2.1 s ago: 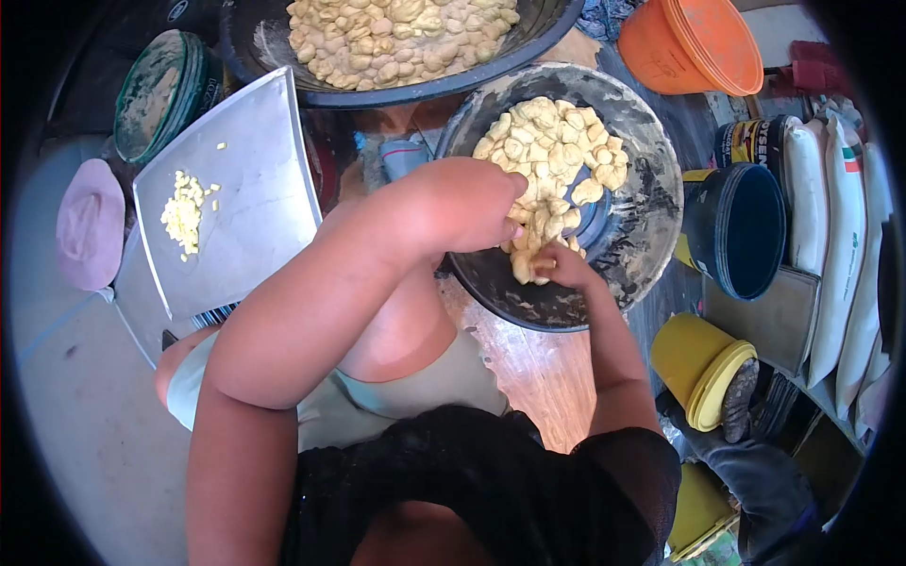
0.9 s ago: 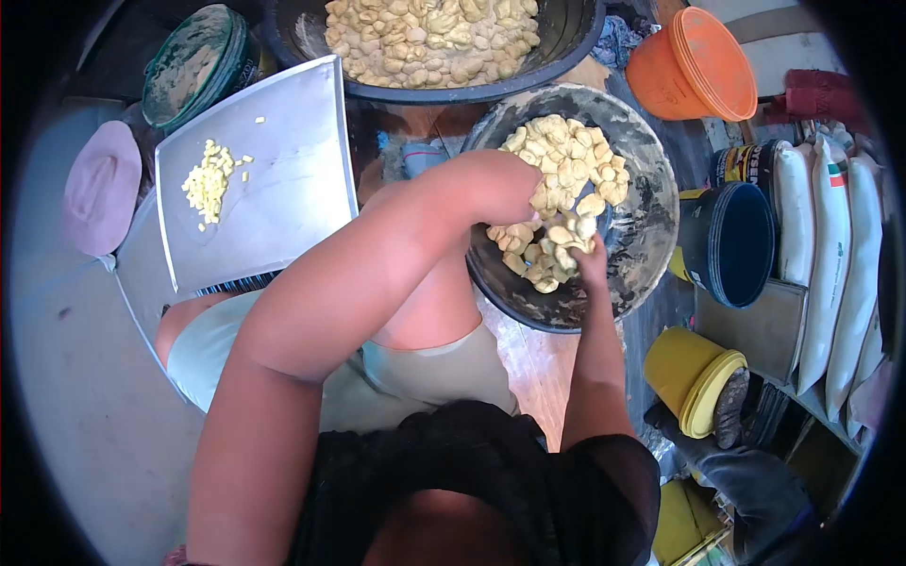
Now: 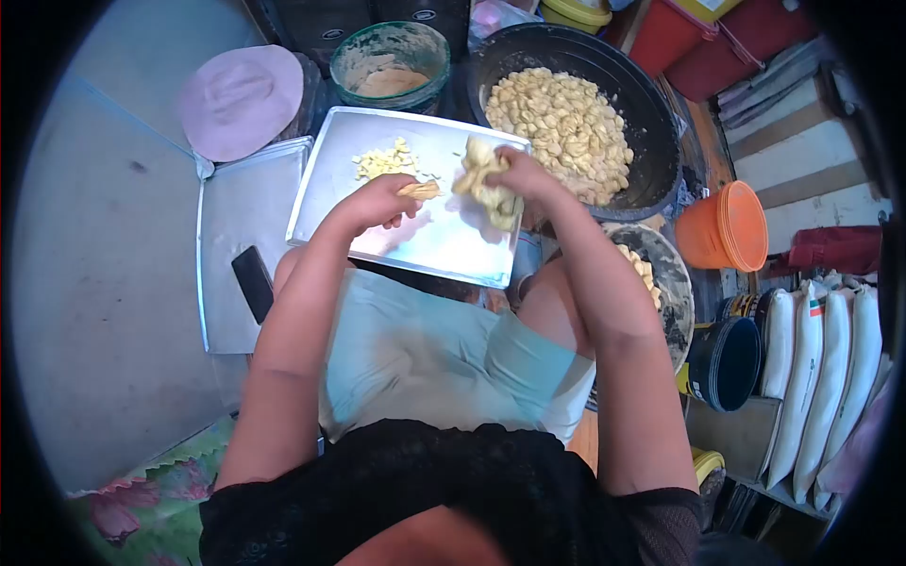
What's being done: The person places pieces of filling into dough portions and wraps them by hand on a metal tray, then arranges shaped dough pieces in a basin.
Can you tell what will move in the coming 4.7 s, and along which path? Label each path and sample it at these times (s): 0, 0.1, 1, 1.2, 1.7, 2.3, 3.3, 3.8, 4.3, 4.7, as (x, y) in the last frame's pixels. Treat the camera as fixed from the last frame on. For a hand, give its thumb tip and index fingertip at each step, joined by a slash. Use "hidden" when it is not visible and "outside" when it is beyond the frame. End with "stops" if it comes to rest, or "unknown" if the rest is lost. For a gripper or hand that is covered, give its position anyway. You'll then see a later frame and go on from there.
clump of dough portions: (488, 184) (473, 208) (462, 210) stops
dough portion: (419, 190) (392, 173) (337, 122) (352, 127) (360, 131) (362, 134) (379, 135) (379, 135) (396, 129) (430, 103)
left hand: (424, 205)/(419, 203) (397, 184)/(396, 187) (330, 119)/(335, 109) (348, 125)/(353, 114) (356, 123)/(363, 119) (360, 126)/(363, 121) (378, 129)/(383, 122) (366, 120)/(377, 116) (393, 135)/(387, 119) (399, 135)/(396, 146)
right hand: (485, 182)/(490, 159) (472, 210)/(469, 177) (452, 163)/(447, 152) (414, 175)/(405, 169) (436, 148)/(434, 142) (424, 157)/(420, 150) (400, 120)/(401, 110) (367, 154)/(367, 143) (396, 127)/(388, 116) (435, 91)/(435, 97)

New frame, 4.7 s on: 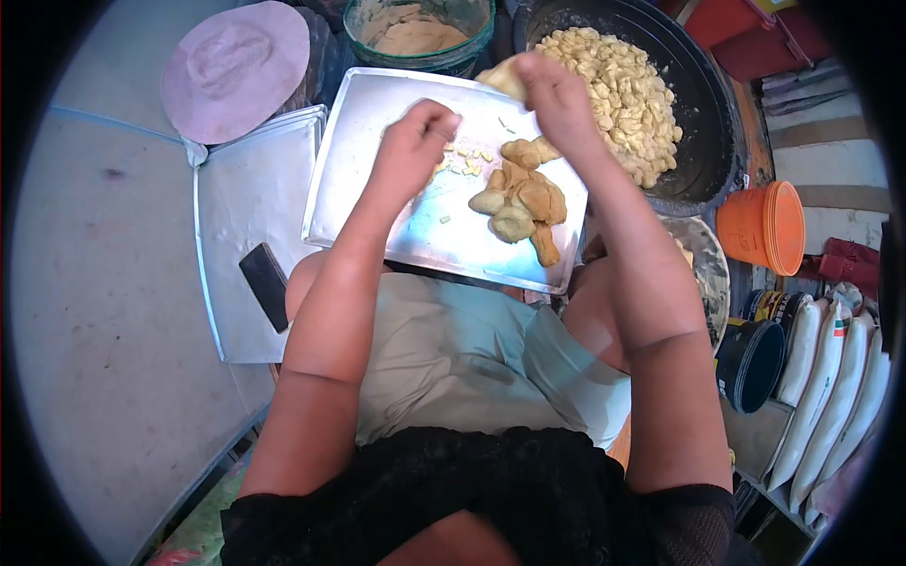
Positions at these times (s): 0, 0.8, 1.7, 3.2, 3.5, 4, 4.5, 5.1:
dough portion: hidden (407, 111) (409, 107) (454, 128) (593, 45) hidden hidden hidden
dough portion: (521, 153) (521, 153) (521, 153) (521, 153) (521, 153) (492, 122) (409, 109) (424, 98)
left hand: (458, 119)/(450, 132) (401, 109)/(405, 92) (396, 100)/(408, 88) (452, 116)/(446, 92) (478, 148)/(476, 132) (457, 121)/(453, 109) (401, 104)/(403, 91) (420, 100)/(420, 85)
right hand: (516, 64)/(508, 70) (450, 225)/(442, 217) (454, 169)/(448, 158) (461, 131)/(458, 110) (596, 64)/(595, 43) (490, 128)/(493, 111) (457, 168)/(448, 163) (435, 97)/(442, 83)

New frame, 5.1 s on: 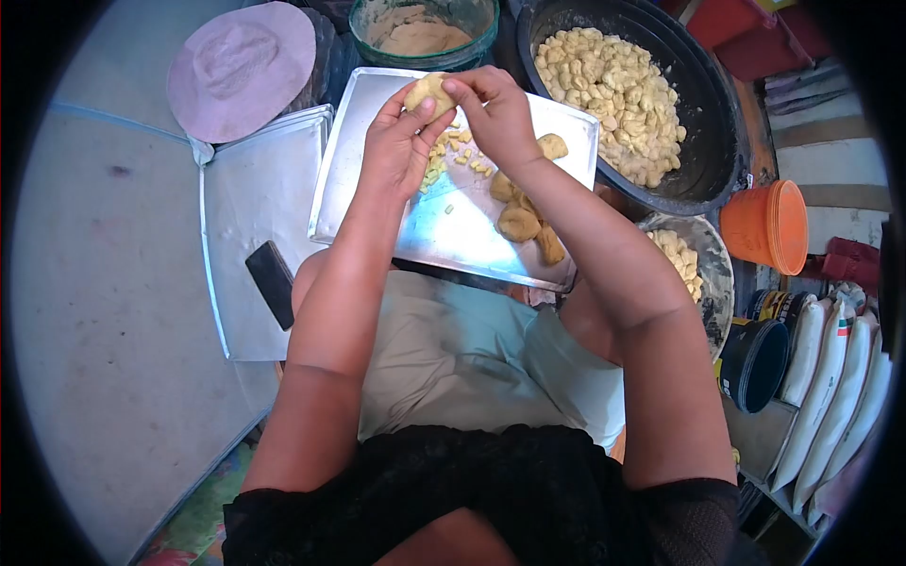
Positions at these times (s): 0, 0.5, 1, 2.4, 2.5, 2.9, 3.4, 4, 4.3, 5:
dough portion: (430, 96) (471, 101) hidden hidden hidden hidden hidden hidden hidden hidden
dough portion: (552, 147) (552, 148) (552, 148) (424, 103) (429, 103) (446, 129) hidden hidden hidden hidden
dough portion: hidden hidden hidden hidden hidden hidden hidden (460, 116) (391, 98) (421, 94)
left hand: (426, 98)/(426, 84) (442, 94)/(423, 69) (421, 87)/(424, 88) (424, 98)/(426, 84) (425, 97)/(428, 82) (437, 96)/(419, 75) (454, 109)/(445, 93) (467, 117)/(470, 111) (384, 97)/(383, 80) (411, 93)/(410, 73)
right hand: (442, 95)/(448, 82) (476, 84)/(473, 78) (547, 138)/(558, 127) (451, 88)/(451, 85) (448, 91)/(446, 85) (439, 147)/(433, 132) (550, 155)/(543, 116) (471, 127)/(474, 90) (479, 136)/(465, 131) (443, 95)/(444, 81)

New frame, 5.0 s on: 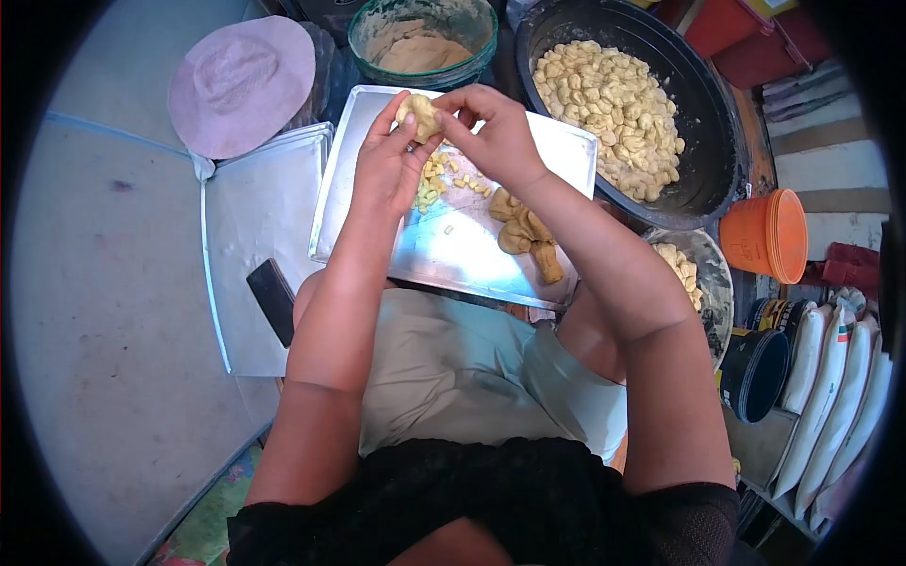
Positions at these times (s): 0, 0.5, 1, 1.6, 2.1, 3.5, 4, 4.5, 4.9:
dough portion: (419, 117) (443, 135) (619, 75) hidden hidden hidden hidden hidden hidden
dough portion: hidden hidden hidden (505, 202) (502, 210) (436, 142) (578, 72) hidden hidden
left hand: (410, 116)/(409, 95) (433, 118)/(436, 91) (487, 177)/(482, 158) (515, 212)/(510, 171) (488, 223)/(484, 213) (433, 127)/(439, 98) (501, 186)/(501, 169) (527, 232)/(537, 218) (524, 223)/(522, 217)
right hand: (441, 120)/(442, 105) (440, 157)/(439, 130) (584, 90)/(595, 71) (549, 199)/(541, 184) (521, 211)/(505, 190) (440, 157)/(438, 134) (576, 58)/(580, 56) (479, 164)/(466, 149) (477, 156)/(464, 143)

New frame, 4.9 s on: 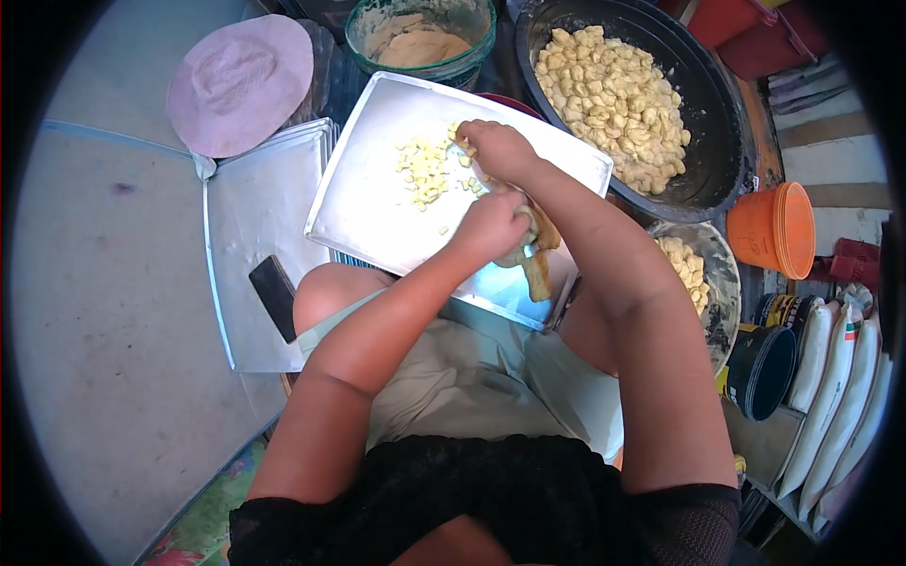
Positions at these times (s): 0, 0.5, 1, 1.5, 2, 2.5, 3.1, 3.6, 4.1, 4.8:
dough portion: (524, 222) (487, 169) (470, 155) (456, 135) (438, 146) (611, 45) hidden hidden hidden hidden
dough portion: hidden hidden (512, 235) (512, 235) (512, 235) (512, 235) (526, 229) (449, 148) (419, 125) (409, 132)
left hand: (524, 216)/(522, 210) (470, 147)/(486, 153) (452, 136)/(467, 128) (447, 120)/(455, 105) (453, 133)/(438, 92) (506, 214)/(502, 184) (509, 244)/(514, 224) (438, 140)/(462, 128) (417, 120)/(411, 99) (409, 122)/(412, 111)
right hand: (476, 148)/(462, 136) (502, 148)/(491, 136) (521, 148)/(516, 129) (464, 170)/(462, 131) (444, 171)/(448, 108) (605, 54)/(620, 29) (590, 144)/(601, 135) (498, 132)/(502, 125) (451, 134)/(453, 115) (424, 143)/(415, 120)

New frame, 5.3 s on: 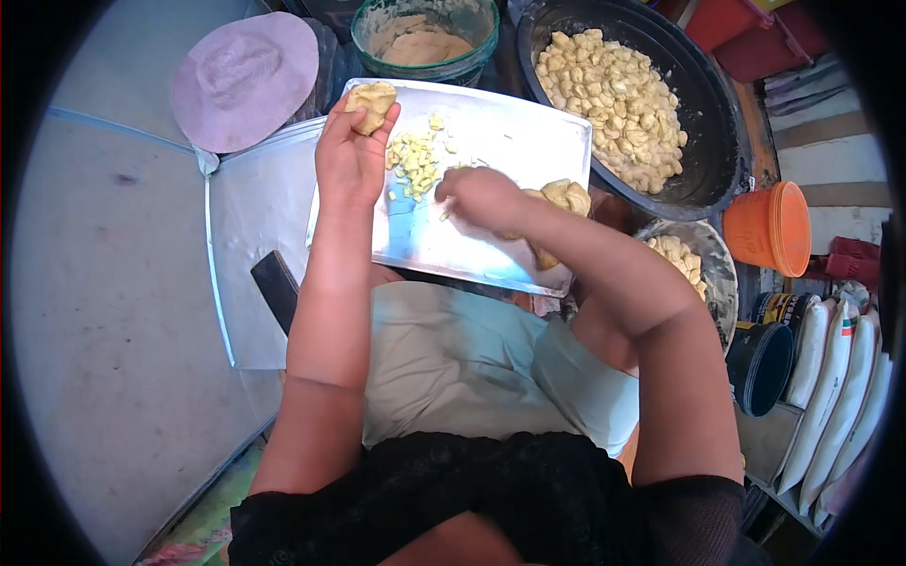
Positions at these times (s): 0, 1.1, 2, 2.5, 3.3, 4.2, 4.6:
dough portion: (371, 106) (426, 114) (463, 135) hidden hidden hidden hidden
dough portion: (512, 222) (512, 222) (512, 222) (517, 215) (350, 117) (367, 104) (367, 104)
left hand: (358, 111)/(360, 89) (419, 113)/(429, 93) (453, 126)/(453, 115) (517, 230)/(511, 209) (335, 98)/(341, 91) (362, 108)/(363, 82) (363, 108)/(364, 82)
right hand: (457, 207)/(444, 199) (458, 114)/(462, 105) (457, 115)/(458, 102) (549, 210)/(534, 185) (432, 174)/(402, 151) (454, 192)/(448, 186) (443, 191)/(435, 186)

